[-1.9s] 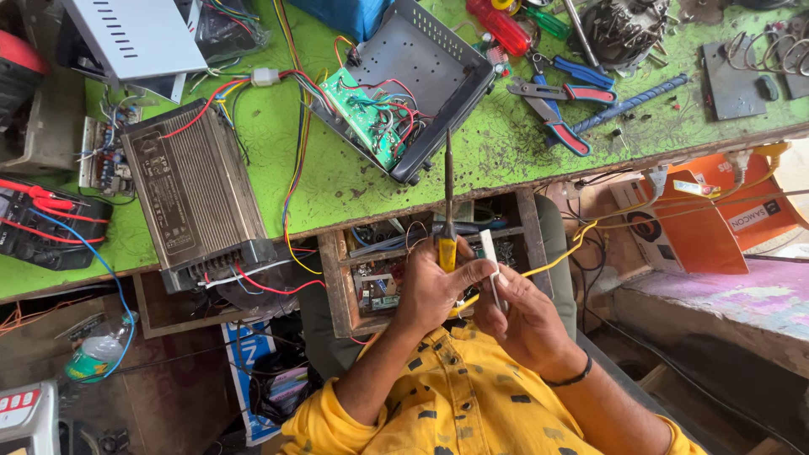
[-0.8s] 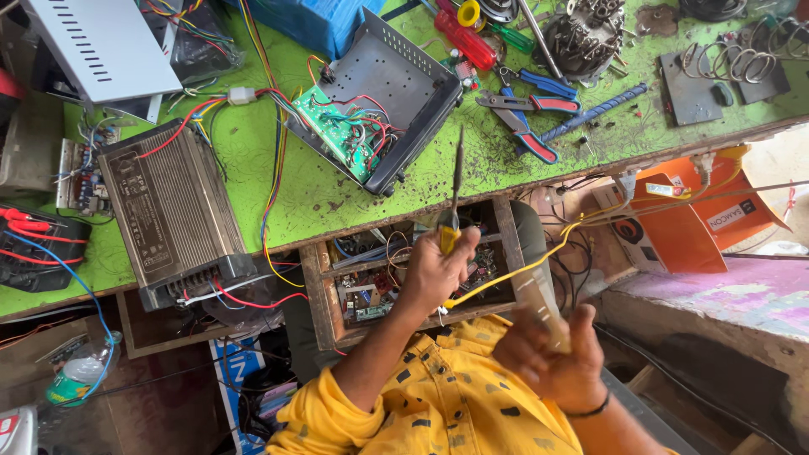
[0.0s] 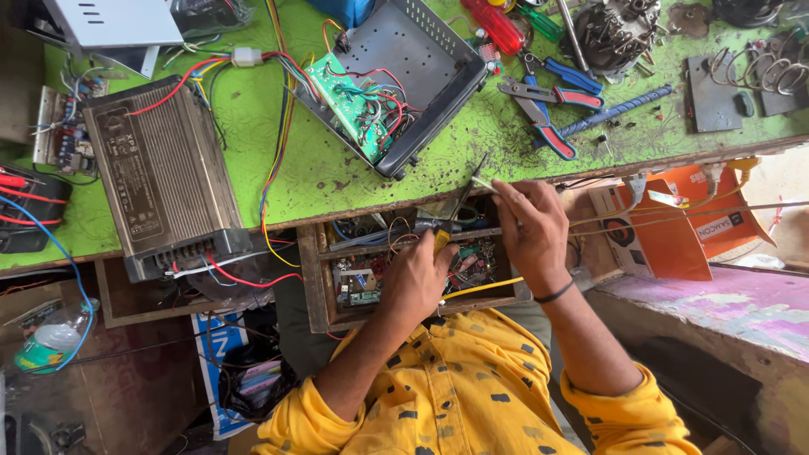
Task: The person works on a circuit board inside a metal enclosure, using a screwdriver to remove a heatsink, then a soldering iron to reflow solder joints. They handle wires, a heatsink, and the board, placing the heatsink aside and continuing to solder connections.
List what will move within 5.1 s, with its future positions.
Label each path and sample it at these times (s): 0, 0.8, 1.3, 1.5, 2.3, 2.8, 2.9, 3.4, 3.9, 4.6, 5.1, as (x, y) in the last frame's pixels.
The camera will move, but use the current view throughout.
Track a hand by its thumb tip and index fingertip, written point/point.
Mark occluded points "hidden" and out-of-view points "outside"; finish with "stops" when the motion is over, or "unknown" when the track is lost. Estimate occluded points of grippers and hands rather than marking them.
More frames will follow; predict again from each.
yellow-handled soldering iron: (445, 230) (443, 231) (442, 224) (439, 229) (438, 226) (436, 223) (436, 223) (435, 221) (467, 225) (472, 232) (459, 233)
stained metal heatsink plate: (487, 187) (476, 192) (472, 204) (470, 208) (468, 207) (491, 187) (480, 171) (461, 208) (494, 269) (495, 274) (504, 257)
left hand: (458, 243)/(432, 244) (451, 247)/(432, 258) (438, 235)/(431, 248) (447, 235)/(425, 239) (448, 235)/(421, 242) (427, 223)/(438, 251) (424, 220)/(436, 256) (424, 220)/(437, 253) (490, 246)/(482, 251) (489, 251)/(478, 257) (479, 247)/(462, 268)
right hand: (499, 201)/(496, 183) (483, 202)/(484, 206) (484, 216)/(483, 198) (483, 224)/(478, 205) (484, 225)/(478, 204) (502, 199)/(501, 185) (491, 189)/(489, 175) (481, 209)/(477, 197) (504, 268)/(492, 264) (503, 271)/(491, 265) (515, 256)/(502, 251)

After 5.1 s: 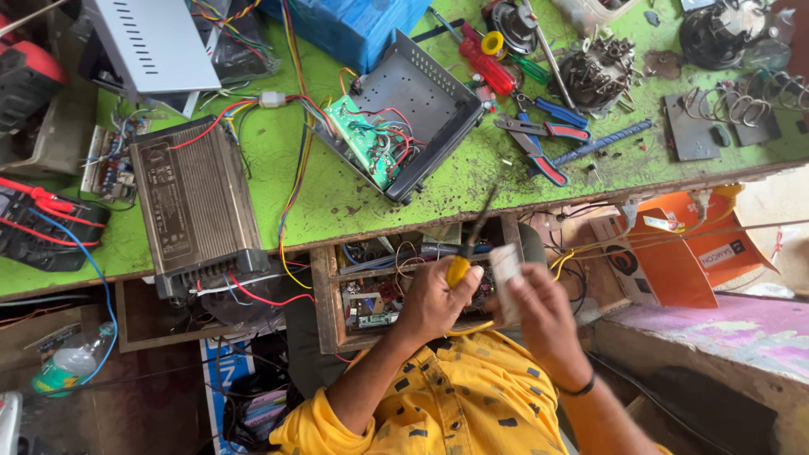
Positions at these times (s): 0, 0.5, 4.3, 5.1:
yellow-handled soldering iron: (463, 258) (448, 254) (759, 120) (762, 123)
stained metal heatsink plate: (507, 281) (536, 49) (541, 65) (541, 65)
open grey metal enclosure: (401, 114) (401, 114) (403, 115) (396, 150)
green and brown circuit board: (362, 139) (362, 139) (366, 136) (375, 183)
coloured wires with white connector: (272, 99) (272, 99) (272, 99) (287, 145)
left hand: (482, 271)/(466, 291) (464, 264)/(459, 288) (355, 166)/(345, 145) (381, 218)/(364, 205)
right hand: (517, 279)/(505, 275) (539, 64)/(543, 51) (724, 182)/(773, 132) (537, 79)/(549, 55)

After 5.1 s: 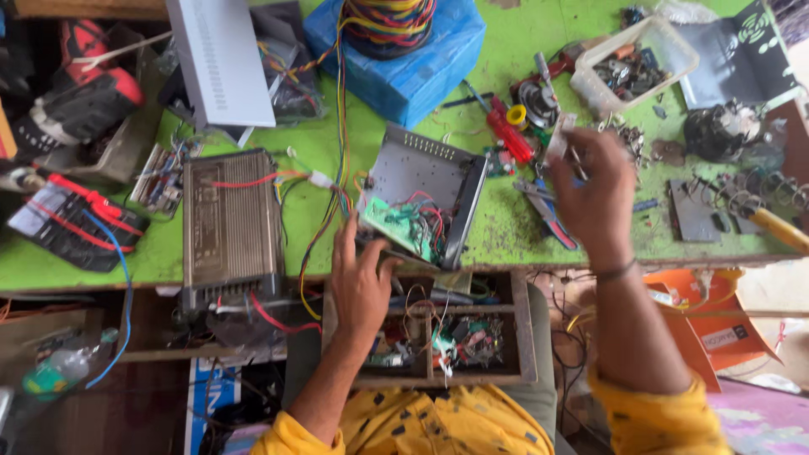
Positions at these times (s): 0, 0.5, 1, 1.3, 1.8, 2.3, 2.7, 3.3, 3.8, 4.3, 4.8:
white metal plate with holes: hidden hidden outside (542, 158) (515, 209) (514, 212) stops
green and brown circuit board: (398, 225) (427, 229) (427, 229) (427, 229) (431, 224) (435, 195) (432, 189) (430, 188) (431, 190) (431, 185) (425, 189)
coloured wires with white connector: (321, 181) (335, 198) (335, 198) (335, 198) (335, 198) (335, 198) (335, 198) (329, 195) (323, 206) stops
left hand: (395, 259)/(381, 245) (383, 291)/(358, 272) (396, 267)/(373, 256) (387, 243)/(370, 228) (421, 210)/(406, 189) (418, 161)/(410, 163) (388, 231)/(378, 219) (378, 211)/(364, 202) (375, 231)/(363, 216) (381, 226)/(379, 216) (383, 223)/(378, 211)

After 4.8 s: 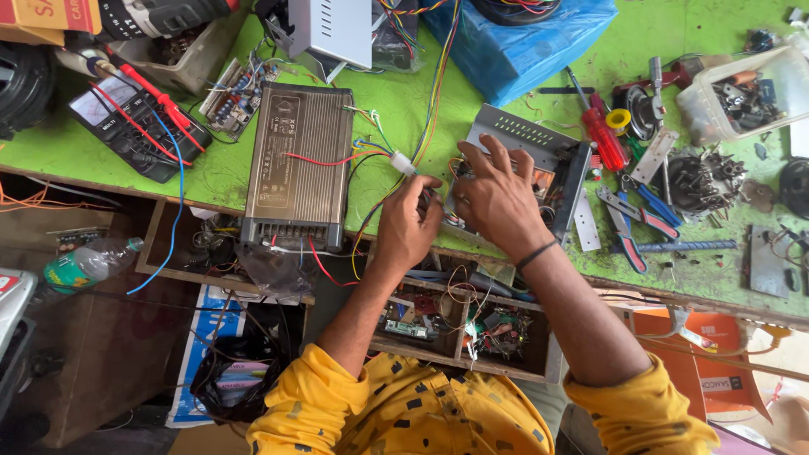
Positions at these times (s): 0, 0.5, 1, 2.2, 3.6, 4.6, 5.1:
open grey metal enclosure: (518, 181) (518, 181) (511, 185) (460, 191) (486, 187) stops
left hand: (438, 197)/(436, 184) (419, 189)/(413, 167) (424, 221)/(409, 179) (383, 232)/(382, 220) (440, 235)/(421, 197) outside/(603, 10) outside/(608, 5)
right hand: (458, 204)/(458, 195) (452, 184)/(456, 169) (498, 277)/(505, 263) (713, 212)/(720, 197) (707, 196)/(710, 192) (693, 218)/(705, 214) (682, 225)/(692, 220)

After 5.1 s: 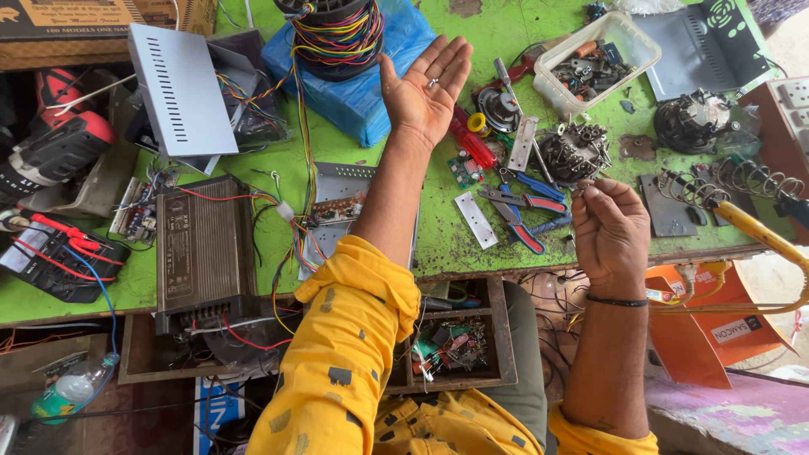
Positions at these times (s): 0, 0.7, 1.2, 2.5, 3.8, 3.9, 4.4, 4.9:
small metal screws: (432, 83) (429, 262) hidden hidden hidden hidden hidden hidden
left hand: (372, 42)/(450, 27) (394, 226)/(443, 219) (329, 183)/(337, 217) (271, 163)/(284, 144) (433, 386)/(460, 354) (433, 388)/(457, 354) (412, 380)/(441, 358) (413, 372)/(435, 371)
right hand: (596, 192)/(602, 185) (437, 261)/(425, 245) (466, 196)/(463, 192) (463, 208)/(462, 205) (493, 366)/(414, 350) (502, 351)/(419, 344) (458, 344)/(390, 343) (448, 339)/(388, 347)

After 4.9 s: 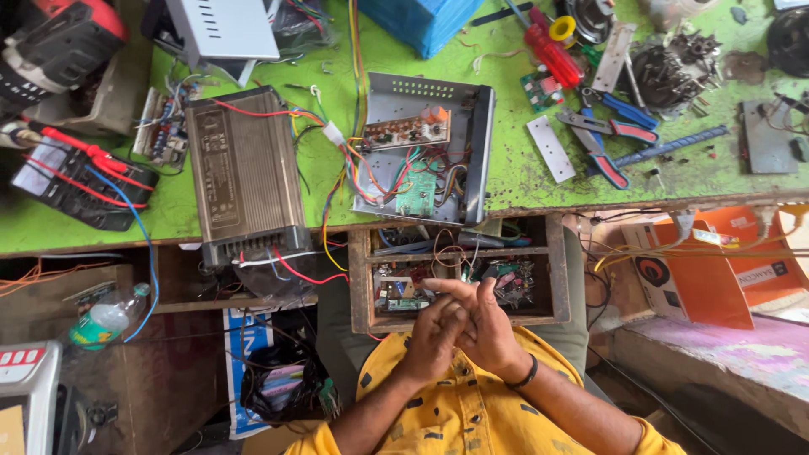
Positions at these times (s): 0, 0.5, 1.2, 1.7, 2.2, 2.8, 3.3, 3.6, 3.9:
left hand: (457, 309)/(475, 308) (464, 311)/(478, 317) (466, 312)/(475, 328) (466, 316)/(468, 295) (460, 318)/(464, 299) (459, 323)/(462, 306) stops
right hand: (495, 277)/(428, 284) (497, 278)/(434, 287) (503, 277)/(439, 290) (490, 283)/(445, 283) (488, 279)/(444, 290) (480, 280)/(438, 296) stops

